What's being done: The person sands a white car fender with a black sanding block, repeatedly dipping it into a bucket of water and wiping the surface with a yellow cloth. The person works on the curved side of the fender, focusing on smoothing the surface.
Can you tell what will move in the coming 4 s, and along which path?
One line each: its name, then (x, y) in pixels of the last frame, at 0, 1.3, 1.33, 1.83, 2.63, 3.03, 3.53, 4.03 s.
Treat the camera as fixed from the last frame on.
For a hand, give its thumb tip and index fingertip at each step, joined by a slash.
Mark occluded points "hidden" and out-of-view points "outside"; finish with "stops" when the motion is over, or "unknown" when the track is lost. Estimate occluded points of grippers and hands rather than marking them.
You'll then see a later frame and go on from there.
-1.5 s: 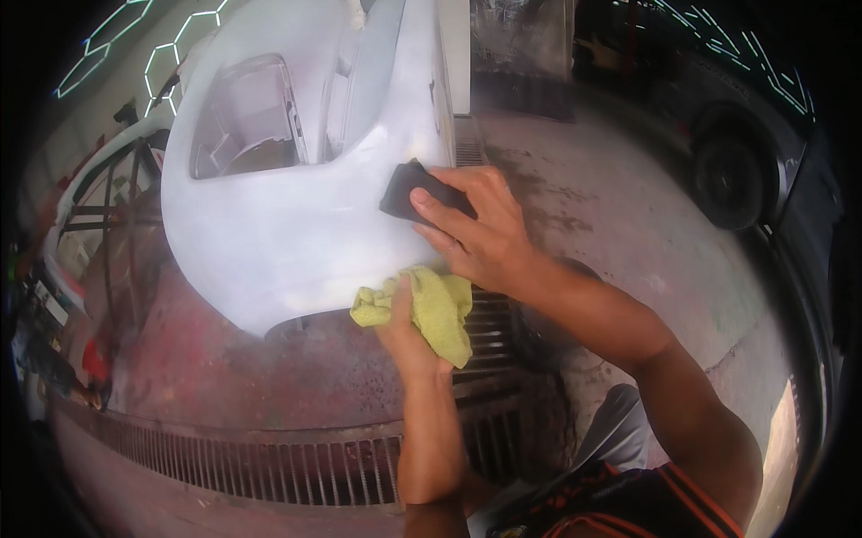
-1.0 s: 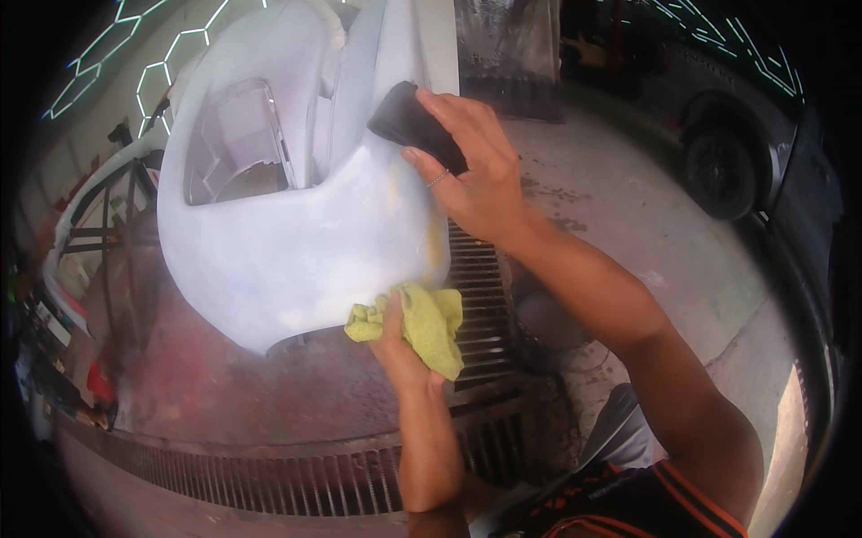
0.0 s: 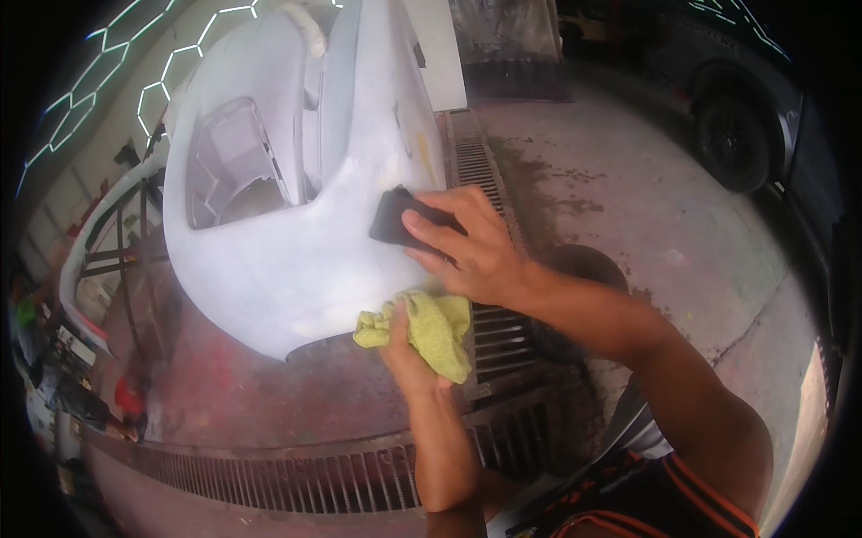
black sanding block: (411, 222) (386, 150) (390, 170) (393, 145) (377, 176) (385, 164) (389, 151) (397, 215)
right hand: (412, 243)/(404, 203) (395, 206)/(376, 162) (400, 219)/(380, 178) (404, 215)/(381, 177) (391, 222)/(370, 177) (400, 213)/(386, 167) (399, 200)/(385, 156) (405, 248)/(385, 210)

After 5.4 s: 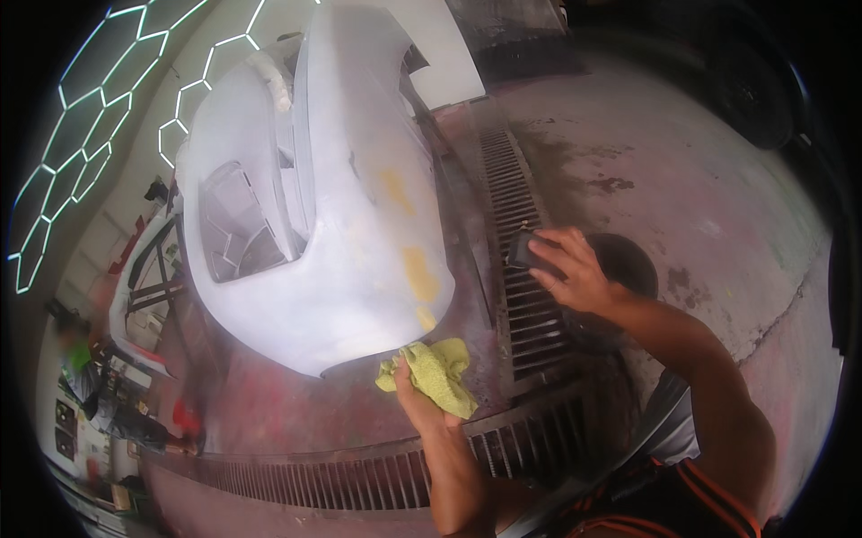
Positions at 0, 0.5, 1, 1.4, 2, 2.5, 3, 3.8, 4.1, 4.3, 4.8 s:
black sanding block: (532, 253) (616, 298) (611, 303) (611, 301) hidden hidden hidden hidden hidden hidden hidden
yellow cloth: (434, 374) (317, 65) (353, 181) (384, 307) (376, 296) (408, 327) (397, 306) (400, 322) (422, 335) (419, 326) (405, 318)
left hand: (402, 359)/(414, 344) (335, 58)/(297, 41) (360, 172)/(329, 163) (406, 303)/(386, 299) (382, 302)/(311, 216) (405, 343)/(356, 250) (396, 322)/(338, 223) (392, 338)/(357, 243) (414, 364)/(389, 272) (401, 348)/(383, 238) (390, 339)/(390, 235)
right hand: (541, 273)/(537, 245) (619, 308)/(617, 293) (618, 314)/(613, 299) (619, 313)/(615, 297) (598, 297)/(595, 287) (597, 307)/(597, 304) (601, 306)/(601, 306) (601, 308)/(602, 304) (603, 308)/(603, 303) (597, 314)/(597, 310) (587, 323)/(585, 318)

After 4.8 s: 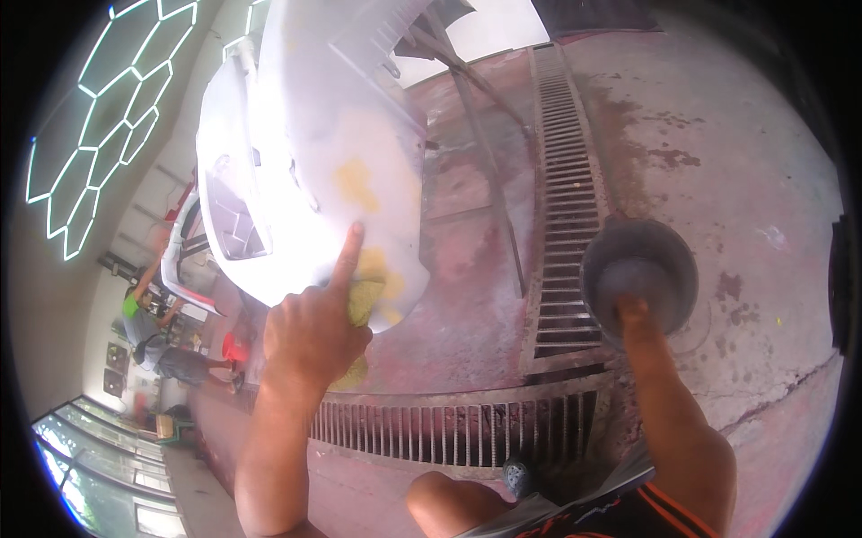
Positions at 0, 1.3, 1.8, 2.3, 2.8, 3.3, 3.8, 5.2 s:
black sanding block: hidden hidden (511, 229) (331, 254) (273, 200) (289, 250) (291, 236) (377, 221)
yellow cloth: (361, 312) (358, 316) (419, 327) (437, 323) (441, 322) (439, 323) (440, 320) (458, 351)
left hand: (347, 329)/(351, 226) (370, 321)/(298, 231) (433, 338)/(357, 289) (455, 328)/(378, 292) (458, 328)/(386, 290) (457, 330)/(390, 288) (459, 330)/(393, 288) (451, 347)/(434, 299)
right hand: (621, 309)/(620, 302) (637, 297)/(637, 285) (491, 242)/(491, 202) (360, 268)/(307, 257) (314, 228)/(262, 214) (324, 272)/(291, 258) (330, 267)/(294, 251) (391, 250)/(375, 201)

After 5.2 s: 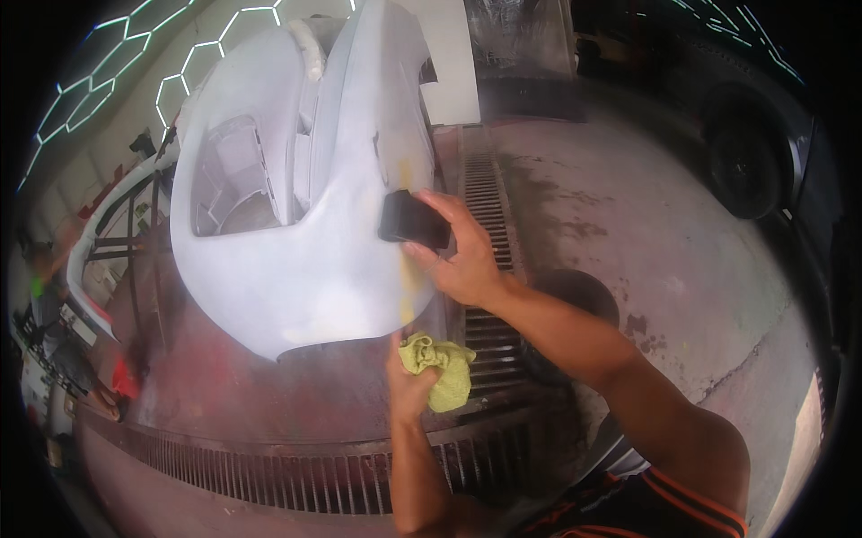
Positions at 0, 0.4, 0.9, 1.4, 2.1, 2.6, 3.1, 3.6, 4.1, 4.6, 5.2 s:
black sanding block: (414, 222) (404, 251) (406, 251) (435, 296) (420, 307) (401, 302) (423, 306) (436, 315) (400, 327) (472, 300) (414, 311)
yellow cloth: (439, 367) (433, 365) (426, 369) (429, 366) (407, 378) (409, 377) (405, 377) (406, 377) (393, 381) (395, 380) (399, 384)
left hand: (435, 362)/(412, 320) (427, 372)/(413, 320) (423, 377)/(413, 322) (421, 373)/(410, 321) (384, 385)/(399, 328) (390, 380)/(399, 328) (389, 385)/(402, 328) (381, 382)/(397, 331) (369, 373)/(392, 335) stops
right hand: (414, 252)/(424, 202) (405, 285)/(412, 229) (406, 280)/(415, 227) (424, 315)/(425, 273) (419, 324)/(404, 307) (407, 322)/(394, 299) (421, 325)/(412, 306) (427, 329)/(411, 320) (419, 333)/(394, 334) (466, 320)/(457, 304) (416, 326)/(396, 314)

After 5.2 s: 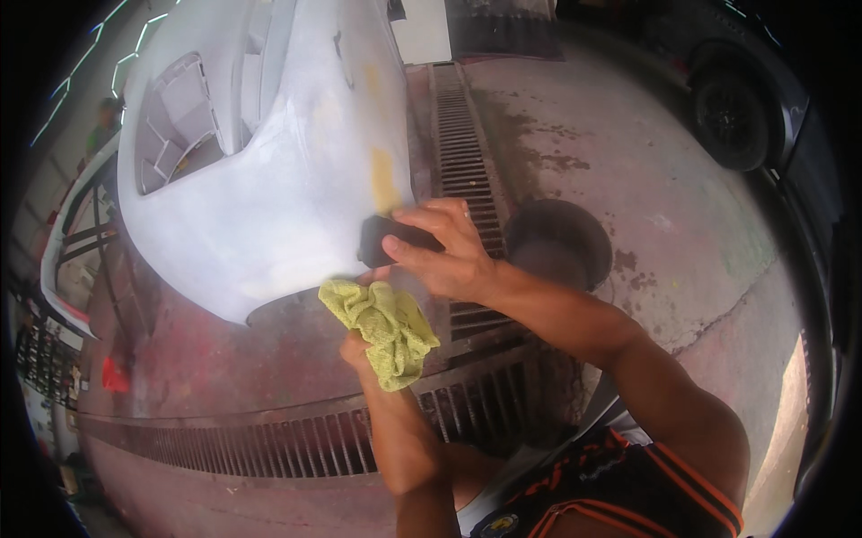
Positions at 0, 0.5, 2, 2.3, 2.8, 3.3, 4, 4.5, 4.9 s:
black sanding block: (395, 242) (398, 226) (448, 220) (376, 255) (426, 240) (455, 200) (406, 243) stops
left hand: (352, 327)/(371, 268) (360, 328)/(373, 261) (365, 329)/(384, 257) (362, 333)/(376, 270) (369, 330)/(379, 265) (365, 327)/(378, 258) (348, 332)/(379, 266) (347, 317)/(367, 264) (350, 326)/(370, 264)
right hand: (398, 260)/(374, 245) (396, 255)/(383, 227) (448, 236)/(425, 231) (397, 265)/(367, 264) (425, 253)/(397, 257) (450, 227)/(439, 205) (423, 246)/(397, 245) (416, 246)/(394, 233) (417, 239)/(393, 234)

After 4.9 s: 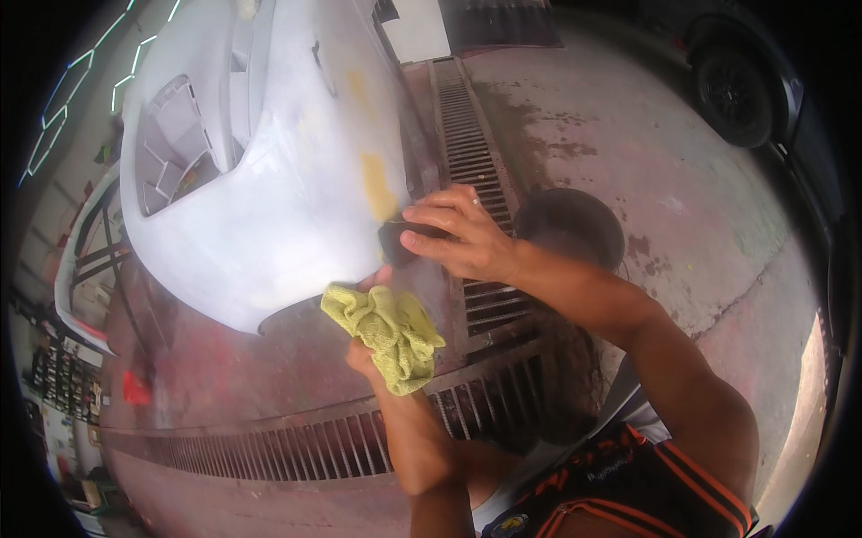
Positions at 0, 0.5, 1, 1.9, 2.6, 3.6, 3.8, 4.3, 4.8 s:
black sanding block: (409, 242) (411, 253) (446, 268) (445, 268) (404, 261) (435, 251) (556, 182) (566, 256) (553, 263)
yellow cloth: (387, 332) (384, 331) (384, 334) (384, 332) (379, 331) (393, 321) (399, 314) (417, 304) (400, 324)
left hand: (356, 333)/(374, 269) (359, 332)/(378, 268) (355, 337)/(374, 266) (358, 340)/(384, 264) (352, 336)/(376, 269) (374, 331)/(388, 270) (388, 325)/(399, 272) (383, 309)/(388, 274) (364, 298)/(369, 277)
right hand: (418, 241)/(391, 238) (423, 253)/(394, 247) (464, 284)/(406, 256) (457, 285)/(415, 265) (421, 261)/(395, 253) (452, 257)/(427, 250) (553, 197)/(557, 169) (557, 265)/(565, 247) (553, 275)/(555, 258)

